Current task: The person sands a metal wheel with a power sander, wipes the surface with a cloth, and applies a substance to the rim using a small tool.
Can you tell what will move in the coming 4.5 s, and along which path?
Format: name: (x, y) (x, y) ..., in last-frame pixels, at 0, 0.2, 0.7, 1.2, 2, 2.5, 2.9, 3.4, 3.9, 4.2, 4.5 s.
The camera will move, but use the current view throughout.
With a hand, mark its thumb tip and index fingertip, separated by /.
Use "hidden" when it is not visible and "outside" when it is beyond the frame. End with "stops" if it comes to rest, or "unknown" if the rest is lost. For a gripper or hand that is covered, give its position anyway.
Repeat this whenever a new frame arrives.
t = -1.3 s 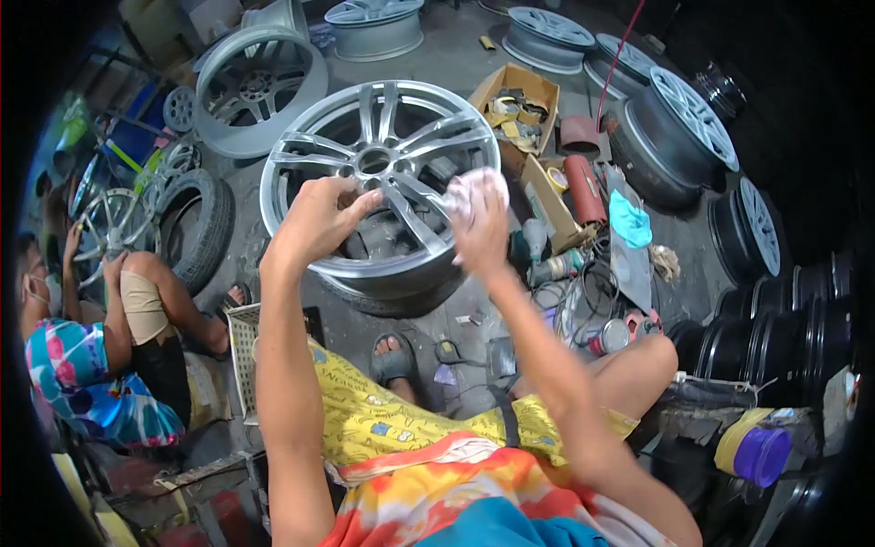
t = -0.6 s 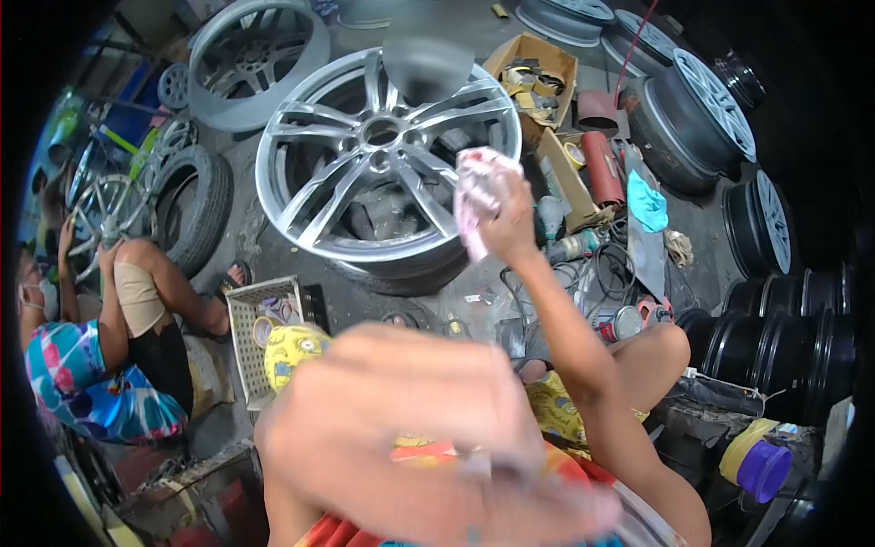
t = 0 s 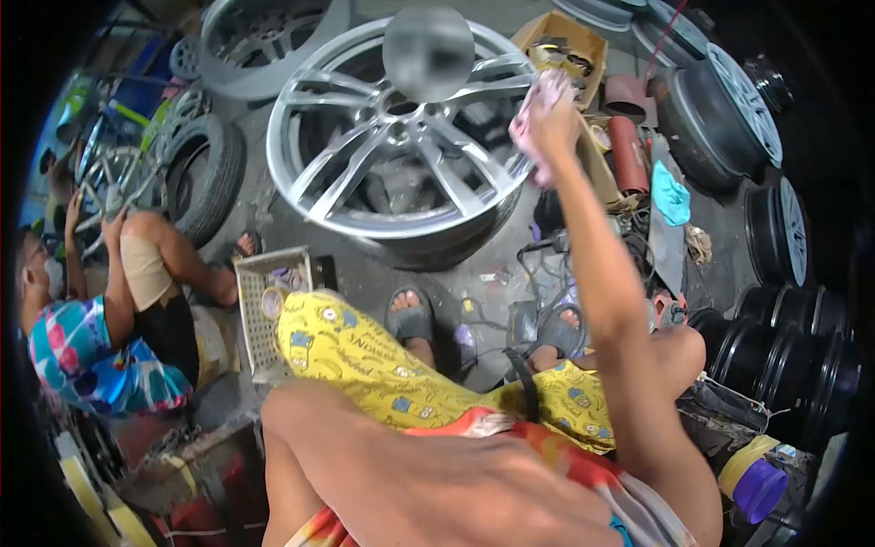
pink cloth: (539, 120) (528, 185) (607, 223) (581, 248) (556, 104) (564, 114) (505, 228) stops
small thin metal blade tool: hidden hidden hidden hidden hidden hidden hidden (631, 118) (544, 82) (546, 100) (546, 110)
left hand: outside (570, 546)/(649, 541) outside outside (698, 391)/(703, 367) (626, 329)/(640, 296) (612, 258)/(622, 225) (593, 254)/(587, 230) (579, 255)/(567, 242) (583, 245)/(570, 234) (585, 242)/(570, 229)
right hand: (533, 88)/(560, 80) (523, 156)/(559, 147) (577, 176)/(602, 170) (550, 216)/(569, 190) (535, 88)/(559, 97) (549, 96)/(550, 102) (627, 133)/(631, 134) (628, 115)/(628, 115) (554, 80)/(554, 80) (552, 96)/(552, 98) (557, 105)/(556, 107)

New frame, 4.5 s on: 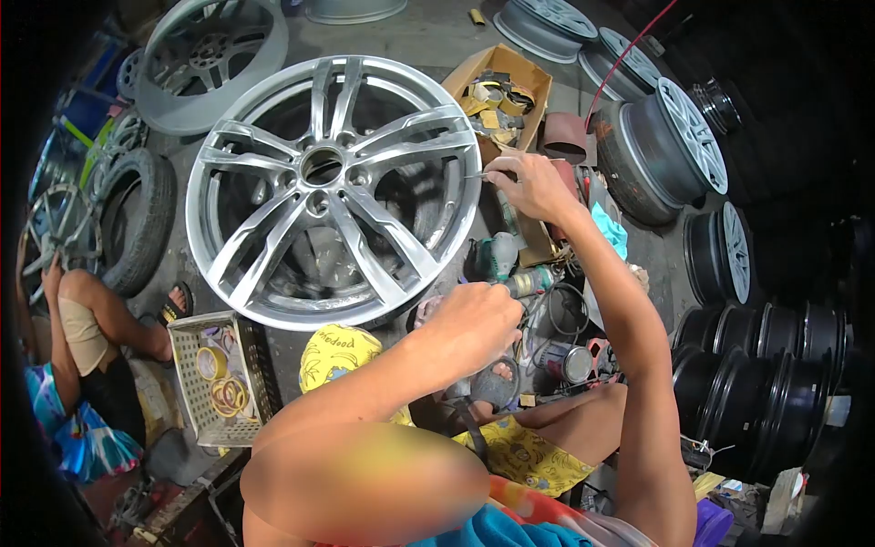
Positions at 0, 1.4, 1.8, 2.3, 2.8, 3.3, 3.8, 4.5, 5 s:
small thin metal blade tool: (480, 175) (486, 170) (487, 173) (483, 154) (477, 210) (475, 217) (470, 227) (473, 220) (462, 242)
left hand: (513, 335)/(498, 319) (515, 332)/(502, 316) (515, 333)/(500, 317) (515, 334)/(500, 318) (514, 336)/(499, 321) (508, 343)/(491, 329) (505, 344)/(492, 328) (502, 342)/(492, 329) (499, 356)/(490, 341)
right hand: (492, 171)/(490, 171) (499, 172)/(492, 168) (496, 171)/(491, 168) (492, 153)/(487, 147) (488, 211)/(484, 207) (483, 219)/(483, 214) (480, 223)/(482, 221) (480, 222)/(483, 218) (470, 243)/(478, 244)

